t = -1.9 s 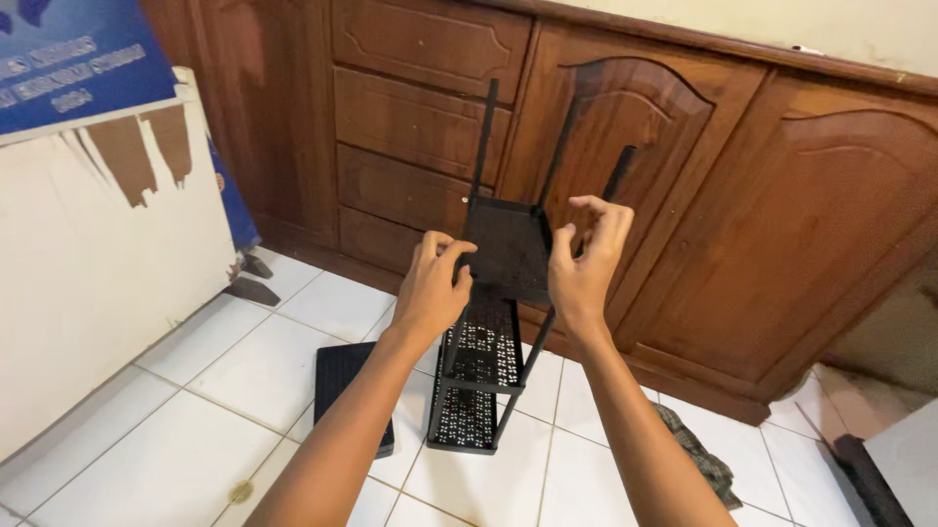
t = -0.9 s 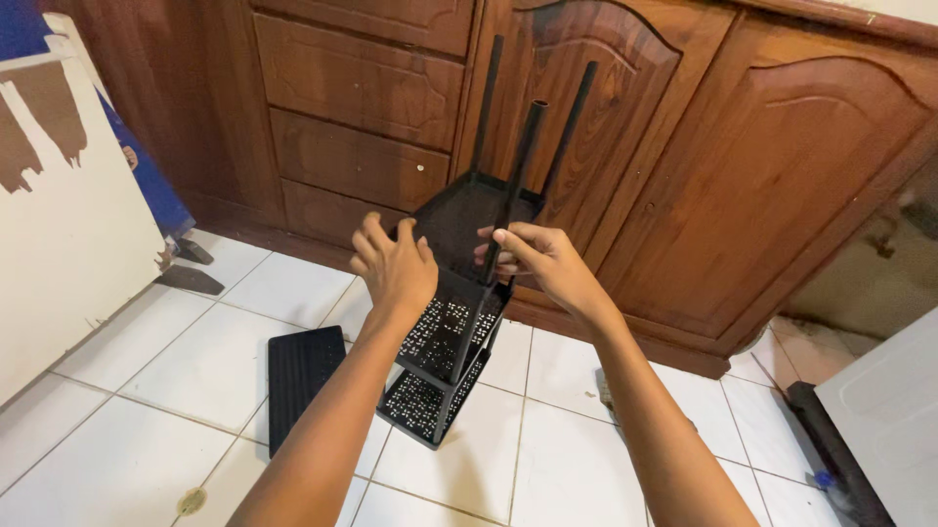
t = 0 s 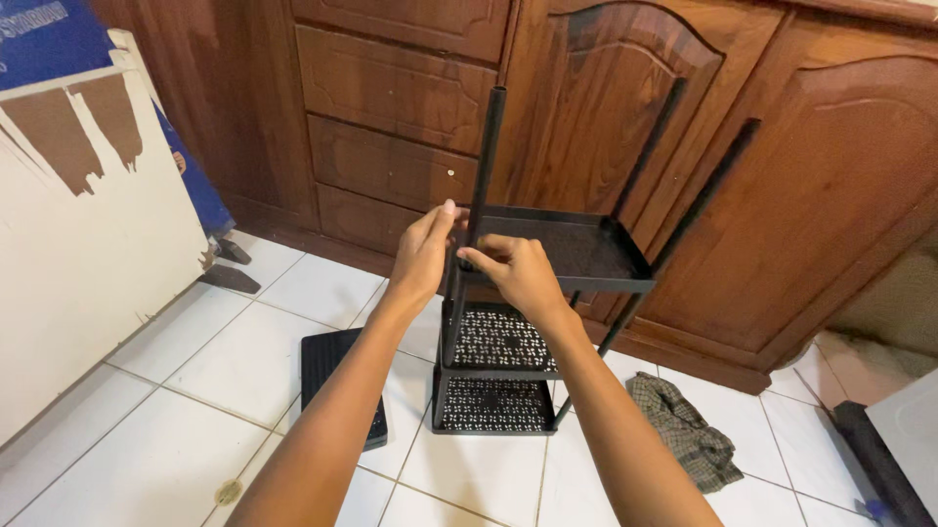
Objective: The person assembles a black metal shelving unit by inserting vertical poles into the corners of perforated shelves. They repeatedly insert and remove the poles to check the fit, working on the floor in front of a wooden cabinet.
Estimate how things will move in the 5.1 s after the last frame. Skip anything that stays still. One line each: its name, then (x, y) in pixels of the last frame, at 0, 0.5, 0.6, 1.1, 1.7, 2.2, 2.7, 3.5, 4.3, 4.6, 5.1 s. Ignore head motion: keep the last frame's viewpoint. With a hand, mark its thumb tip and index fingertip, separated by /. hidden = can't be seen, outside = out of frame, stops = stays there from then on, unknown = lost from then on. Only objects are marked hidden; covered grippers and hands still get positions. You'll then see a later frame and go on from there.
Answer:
left hand: (451, 204)/(471, 214) (482, 216)/(492, 210) (481, 217)/(492, 215) (481, 212)/(493, 206) (485, 201)/(482, 214) (483, 180)/(491, 194) (478, 212)/(489, 195) (477, 219)/(474, 207) (466, 227)/(472, 215) (466, 225)/(470, 213) (478, 189)/(482, 209)
right hand: (461, 253)/(477, 258) (467, 282)/(475, 273) (467, 285)/(476, 271) (484, 288)/(490, 270) (469, 294)/(476, 270) (467, 288)/(472, 260) (467, 287)/(470, 255) (465, 286)/(466, 255) (466, 282)/(467, 253) (465, 280)/(466, 253) (462, 293)/(464, 261)

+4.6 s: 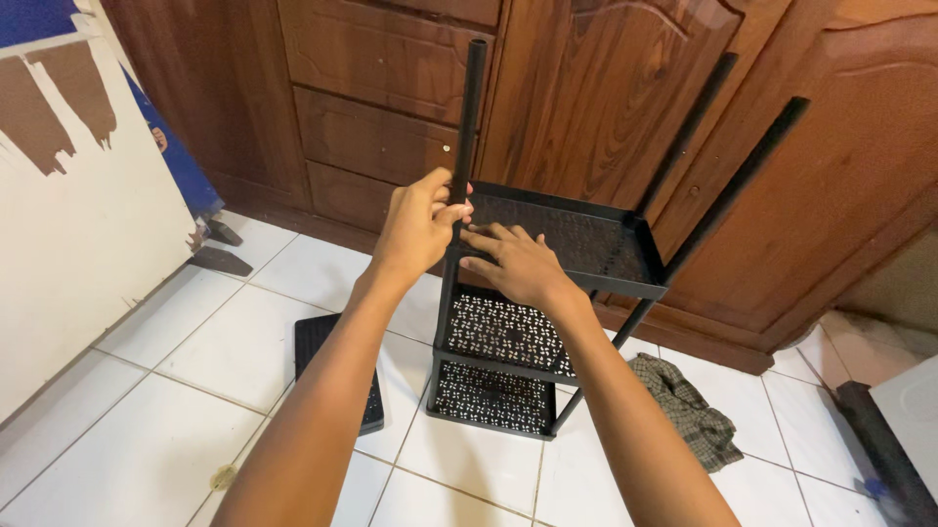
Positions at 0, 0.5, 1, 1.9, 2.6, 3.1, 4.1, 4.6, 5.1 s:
left hand: (463, 205)/(467, 191) (475, 166)/(480, 187) (477, 139)/(474, 137) (464, 209)/(464, 196) (469, 192)/(468, 183) (463, 194)/(467, 176) (461, 222)/(467, 204) (467, 218)/(458, 202) (464, 205)/(466, 189)
right hand: (463, 264)/(463, 235) (459, 278)/(461, 243) (463, 269)/(463, 259) (462, 257)/(464, 233) stops

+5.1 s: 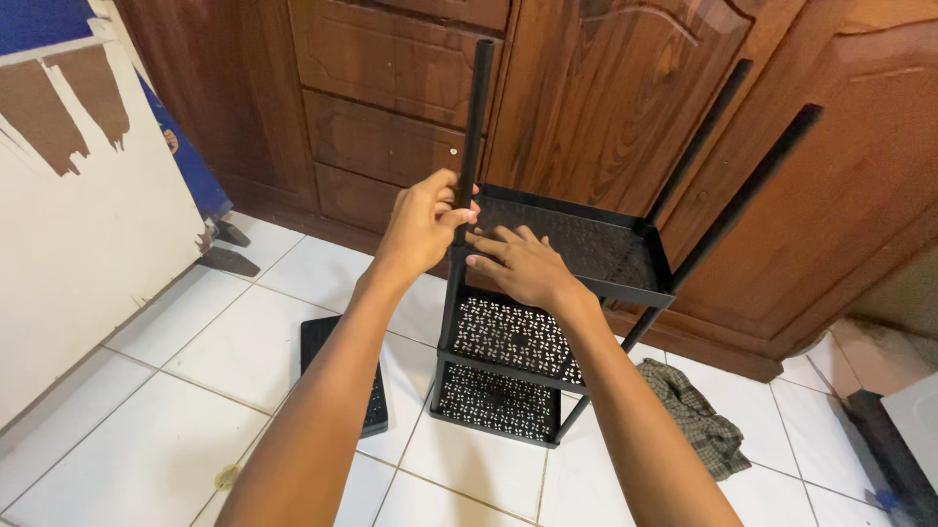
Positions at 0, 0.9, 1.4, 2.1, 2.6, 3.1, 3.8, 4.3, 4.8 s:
black pole: (472, 143) (473, 144) (473, 146) (473, 145) (473, 145) (476, 145) (455, 157) (470, 143) (468, 143)
left hand: (469, 209)/(471, 193) (467, 213)/(469, 194) (473, 218)/(472, 196) (470, 221)/(459, 200) (474, 209)/(475, 202) (482, 212)/(466, 202) (468, 151)/(467, 205) (484, 184)/(485, 193) (470, 221)/(467, 204)
right hand: (470, 262)/(470, 239) (470, 263)/(470, 238) (469, 262)/(469, 239) (470, 261)/(470, 241) (469, 263)/(469, 241) (470, 263)/(471, 243) (466, 276)/(459, 271) (470, 264)/(465, 242) (470, 262)/(469, 251)

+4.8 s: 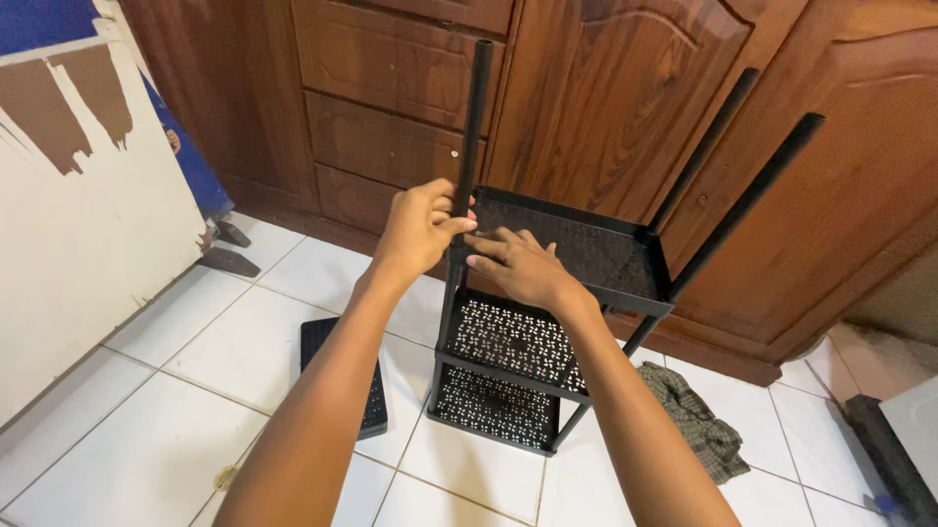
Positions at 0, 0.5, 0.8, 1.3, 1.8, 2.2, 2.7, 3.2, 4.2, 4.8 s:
black pole: (471, 143) (470, 143) (472, 144) (473, 141) (471, 141) (471, 140) (456, 130) (508, 147) (499, 98) (566, 121)
left hand: (472, 221)/(469, 204) (462, 227)/(466, 199) (462, 229)/(458, 208) (467, 212)/(472, 199) (480, 212)/(450, 206) (465, 227)/(469, 208) (475, 219)/(441, 213) (467, 216)/(473, 205) (396, 104)/(378, 60) (449, 218)/(456, 193)
right hand: (471, 262)/(470, 251) (471, 260)/(467, 240) (471, 261)/(466, 240) (470, 260)/(468, 240) (470, 260)/(468, 240) (471, 262)/(469, 248) (467, 261)/(470, 245) (533, 181)/(511, 175) (622, 101)/(623, 62) (662, 75)/(669, 4)

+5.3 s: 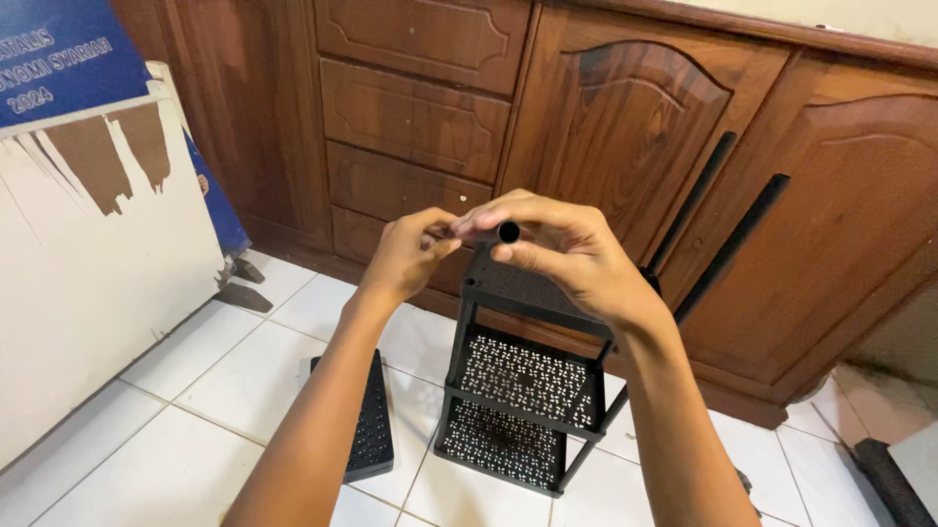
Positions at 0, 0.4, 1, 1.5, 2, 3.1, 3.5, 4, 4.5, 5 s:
black pole: (491, 231) (478, 259) (425, 175) (404, 233) (401, 201) (419, 209) (392, 227) (357, 253) (349, 284) (360, 325)
left hand: (458, 241)/(458, 226) (451, 226)/(458, 201) (465, 201)/(453, 179) (360, 130)/(356, 198) (369, 131)/(373, 145) (422, 200)/(376, 114) (394, 229)/(343, 149) (369, 279)/(346, 241) (359, 307)/(346, 285) (367, 346)/(364, 342)
right hand: (499, 261)/(480, 228) (483, 279)/(460, 262) (484, 236)/(469, 223) (453, 283)/(460, 304) (447, 248)/(468, 280) (424, 270)/(410, 265) (397, 284)/(392, 288) (364, 297)/(358, 295) (350, 322)/(349, 323) (363, 355)/(362, 353)

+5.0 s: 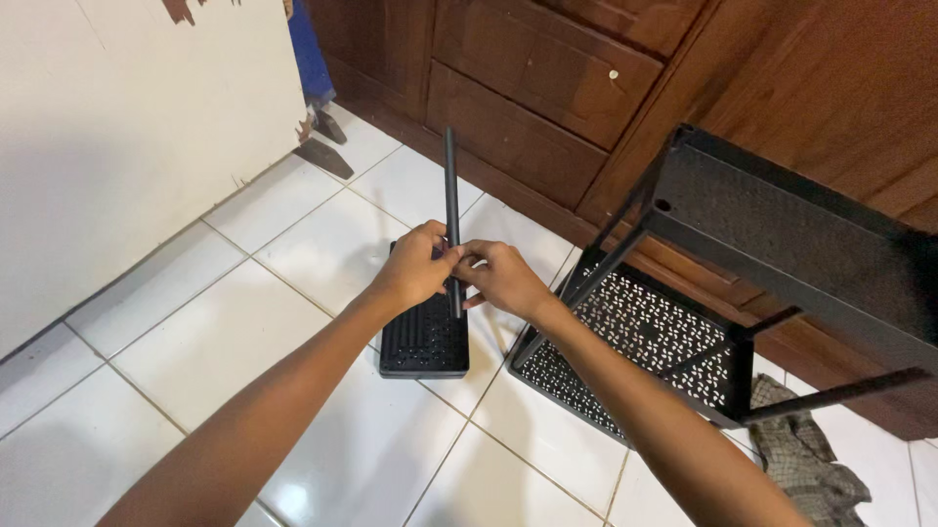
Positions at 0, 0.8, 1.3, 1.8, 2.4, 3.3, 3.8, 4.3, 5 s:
black pole: (453, 222) (449, 290) (452, 304) (462, 305) (448, 303) stops
black perforated tray of spare poles: (425, 319) (425, 319) (425, 319) (430, 305) (444, 309) (449, 317) stops
left hand: (459, 251)/(453, 245) (452, 311)/(450, 309) (436, 322)/(432, 302) (423, 340)/(420, 309) (434, 372)/(434, 324) (417, 373)/(419, 318) (417, 375)/(420, 317) (421, 378)/(424, 318) (427, 371)/(424, 310)
right hand: (454, 264)/(451, 259) (446, 329)/(447, 311) (446, 339)/(461, 312) (456, 351)/(460, 320) (449, 368)/(459, 318) stops

